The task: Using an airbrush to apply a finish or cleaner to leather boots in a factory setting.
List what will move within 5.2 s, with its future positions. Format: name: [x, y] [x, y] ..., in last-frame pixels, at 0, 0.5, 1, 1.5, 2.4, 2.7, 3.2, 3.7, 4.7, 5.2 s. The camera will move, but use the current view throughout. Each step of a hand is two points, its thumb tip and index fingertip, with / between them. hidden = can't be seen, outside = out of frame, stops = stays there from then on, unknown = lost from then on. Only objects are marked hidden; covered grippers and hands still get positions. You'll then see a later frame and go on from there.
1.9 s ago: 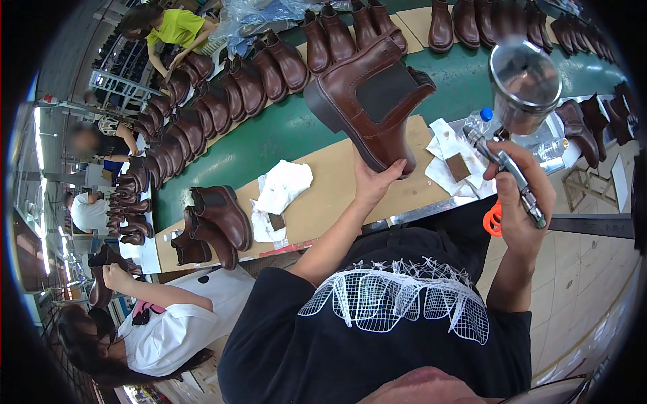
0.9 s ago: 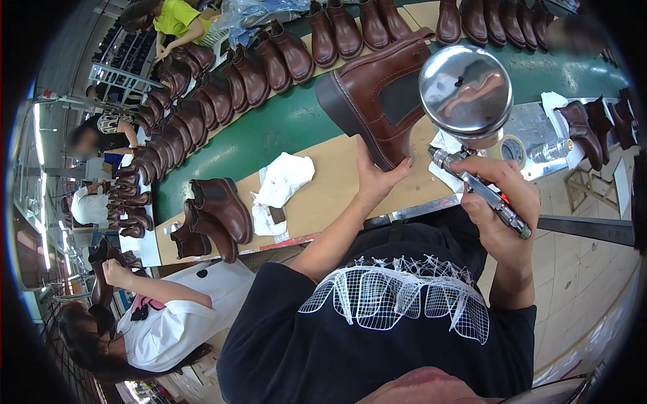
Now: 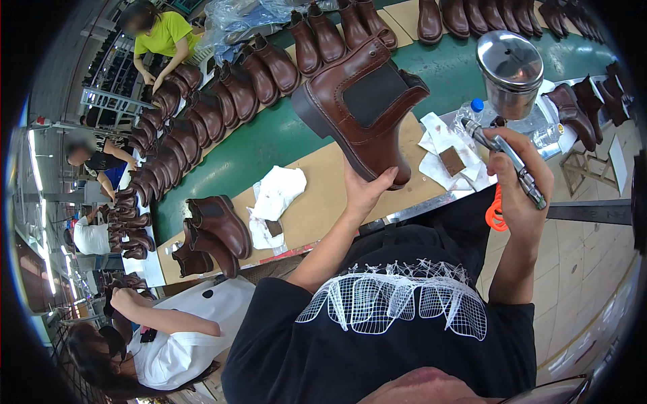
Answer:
brown leather ankle boot: [361, 109] [370, 126] [378, 139] [379, 143] [371, 143] [377, 144] [378, 146] [369, 146] [383, 151] [398, 57]
metal airbrush spray gun with cup: [503, 123] [478, 138] [478, 137] [478, 144] [460, 171] [474, 164] [485, 147] [465, 173] [522, 108] [557, 132]
left hand: [396, 172]/[368, 137] [374, 166]/[375, 148] [345, 151]/[384, 143] [344, 149]/[392, 150] [343, 154]/[381, 152] [341, 157]/[380, 151] [339, 161]/[382, 150] [336, 164]/[380, 153] [347, 160]/[395, 166] [379, 56]/[408, 58]
right hand: [492, 155]/[492, 137] [473, 178]/[475, 155] [473, 170]/[475, 150] [474, 185]/[476, 163] [457, 211]/[461, 187] [469, 210]/[470, 180] [477, 188]/[481, 163] [466, 211]/[465, 186] [517, 138]/[514, 122] [569, 152]/[551, 145]

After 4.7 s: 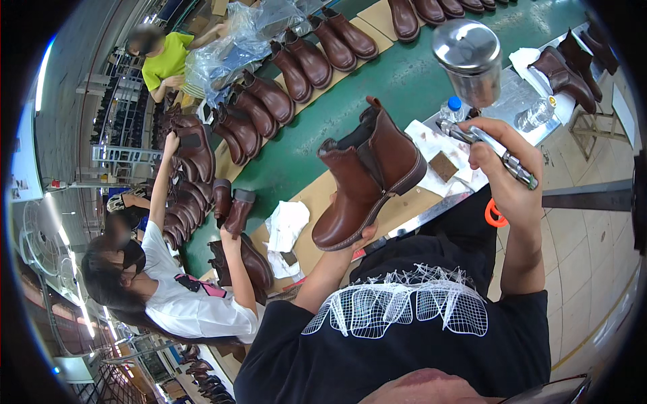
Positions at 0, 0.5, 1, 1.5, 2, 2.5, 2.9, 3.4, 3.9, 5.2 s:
brown leather ankle boot: [366, 177] [368, 74] [390, 23] [392, 29] [392, 29] [392, 29] [392, 29] [392, 29] hidden hidden
brown leather ankle boot: [352, 35] [352, 35] [352, 35] [352, 35] [347, 22] [335, 71] [358, 159] [366, 176] [376, 191] [375, 210]
metal airbrush spray gun with cup: [475, 113] [525, 95] [521, 87] [514, 86] [515, 88] [506, 116] [500, 133] [512, 149] [503, 130] [492, 141]
small brown abrasive pad: [443, 167] [443, 167] [443, 167] [443, 167] [443, 167] [443, 167] [443, 167] [443, 167] [443, 167] [423, 188]
left hand: [333, 194]/[377, 191] [347, 81]/[377, 74] [387, 44]/[398, 45] [378, 49]/[386, 58] [352, 32]/[359, 37] [305, 96]/[352, 68] [314, 188]/[372, 153] [320, 206]/[378, 174] [337, 218]/[389, 188] [350, 221]/[391, 208]
right hand: [474, 151]/[469, 132] [548, 143]/[532, 134] [544, 118]/[532, 119] [539, 114]/[530, 115] [541, 119]/[531, 117] [508, 139]/[503, 125] [500, 151]/[502, 139] [504, 157]/[514, 148] [494, 146]/[525, 131] [422, 197]/[426, 183]

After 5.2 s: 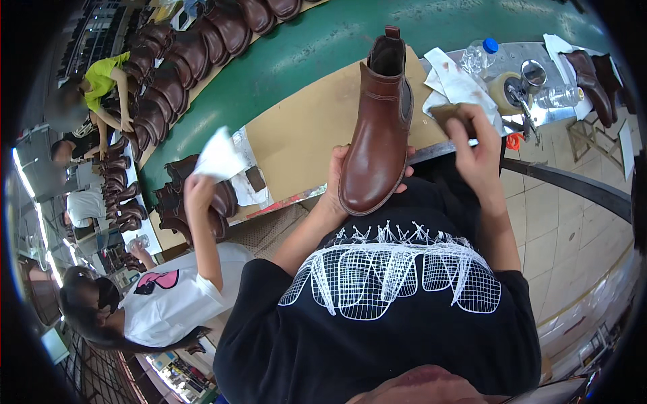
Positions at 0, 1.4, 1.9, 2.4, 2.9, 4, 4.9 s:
brown leather ankle boot: [377, 131] [393, 151] [388, 152] [368, 132] [368, 131] [366, 131] [362, 118]
metal airbrush spray gun with cup: [525, 95] [525, 95] [525, 95] [525, 95] [525, 95] [545, 116] [490, 135]
small brown abrasive pad: [448, 117] [411, 167] [422, 169] [440, 108] [441, 119] stops
left hand: [348, 139]/[399, 133] [355, 154]/[399, 157] [358, 154]/[401, 160] [346, 150]/[391, 150] [347, 151]/[391, 150] [335, 149]/[378, 145] [335, 120]/[380, 116]
right hand: [442, 128]/[449, 113] [413, 177]/[415, 166] [425, 174]/[425, 162] [439, 110]/[441, 92] [519, 143]/[528, 140] [534, 144]/[532, 127] [478, 193]/[477, 147]

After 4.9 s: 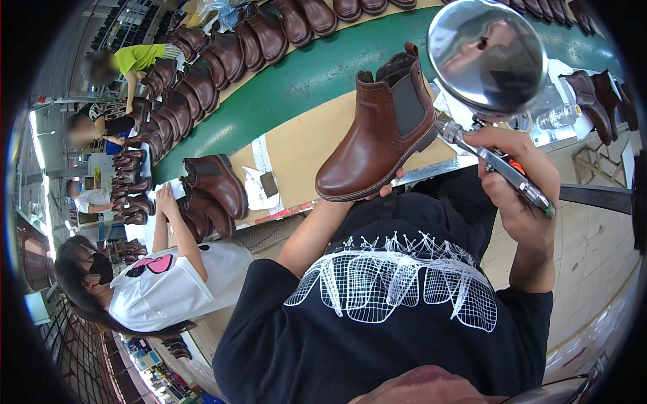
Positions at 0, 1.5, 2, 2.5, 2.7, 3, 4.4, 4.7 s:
brown leather ankle boot: [378, 131] [370, 137] [375, 144] [359, 127] [357, 123] [356, 126] [358, 111] [355, 105]
metal airbrush spray gun with cup: [483, 123] [485, 135] [495, 119] [480, 142] [479, 137] [473, 148] [488, 127] [504, 105]
left hand: [355, 130]/[395, 129] [341, 130]/[385, 129] [361, 132]/[391, 131] [333, 134]/[370, 120] [328, 133]/[368, 118] [327, 134]/[370, 122] [354, 152]/[364, 124] [367, 151]/[353, 117]
right hand: [478, 179]/[476, 140] [483, 167]/[479, 146] [492, 151]/[487, 127] [481, 175]/[477, 150] [471, 176]/[473, 150] [468, 187]/[470, 162] [474, 167]/[474, 141] [487, 136]/[486, 116]

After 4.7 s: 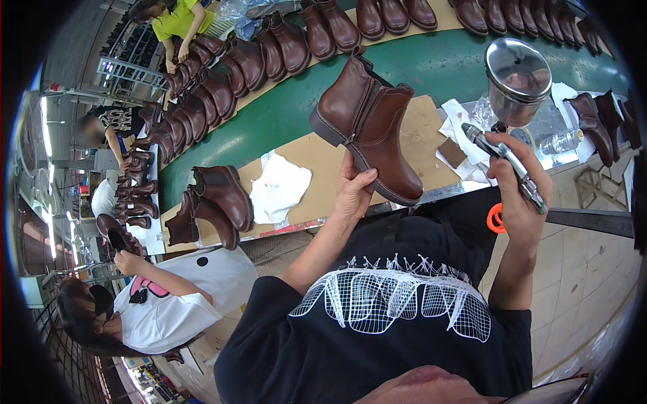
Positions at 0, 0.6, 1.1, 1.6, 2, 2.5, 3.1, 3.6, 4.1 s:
brown leather ankle boot: [366, 126] [366, 119] [369, 118] [371, 119] [374, 125] [388, 134] [389, 140] [393, 144] [395, 143]
metal airbrush spray gun with cup: [508, 133] [495, 139] [466, 139] [475, 137] [533, 134] [537, 137] [536, 139] [541, 142] [527, 138]
left hand: [375, 172]/[362, 138] [384, 165]/[353, 135] [391, 166]/[367, 137] [390, 169]/[364, 136] [390, 172]/[370, 141] [398, 181]/[382, 147] [395, 183]/[383, 150] [400, 189]/[389, 155] [399, 188]/[389, 157]
right hand: [490, 163]/[490, 143] [479, 165]/[480, 144] [456, 180]/[458, 154] [472, 170]/[469, 149] [523, 151]/[526, 141] [528, 150]/[534, 148] [529, 154]/[534, 154] [533, 156]/[536, 150] [521, 156]/[536, 153]

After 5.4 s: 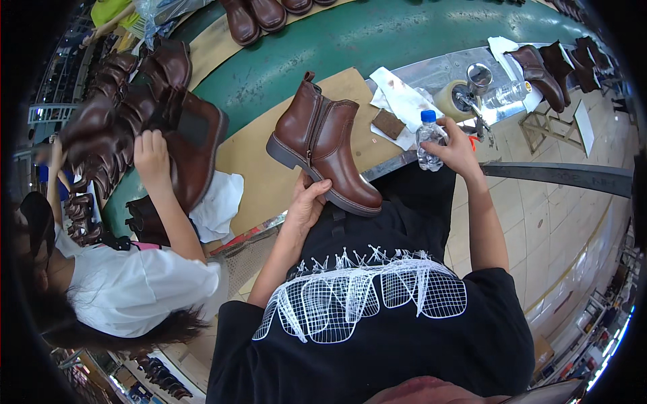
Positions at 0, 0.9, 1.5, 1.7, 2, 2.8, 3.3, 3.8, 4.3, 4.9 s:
brown leather ankle boot: [321, 143] [319, 145] [319, 145] [322, 143] [320, 146] [325, 145] [332, 142] stops
clear plastic bottle with blue cap: [430, 141] [418, 86] [418, 69] stops
stained white wiping cloth: [402, 99] [402, 99] [402, 99] [397, 93] [395, 89] [413, 153] [420, 166] [412, 163] [414, 158] [418, 149]
left hand: [327, 182]/[320, 158] [326, 181]/[320, 159] [329, 181]/[321, 158] [330, 181]/[321, 156] [332, 184]/[321, 158] [349, 196]/[330, 165] [355, 201]/[330, 163] [359, 202]/[330, 163] stops
right hand: [424, 142]/[434, 120] [408, 89]/[420, 73] [410, 90]/[443, 72] [406, 101]/[420, 86] [406, 94]/[415, 95] [404, 137]/[405, 123] [394, 145]/[392, 135] [390, 139]/[392, 131] [393, 132]/[396, 122] [397, 135]/[399, 126]

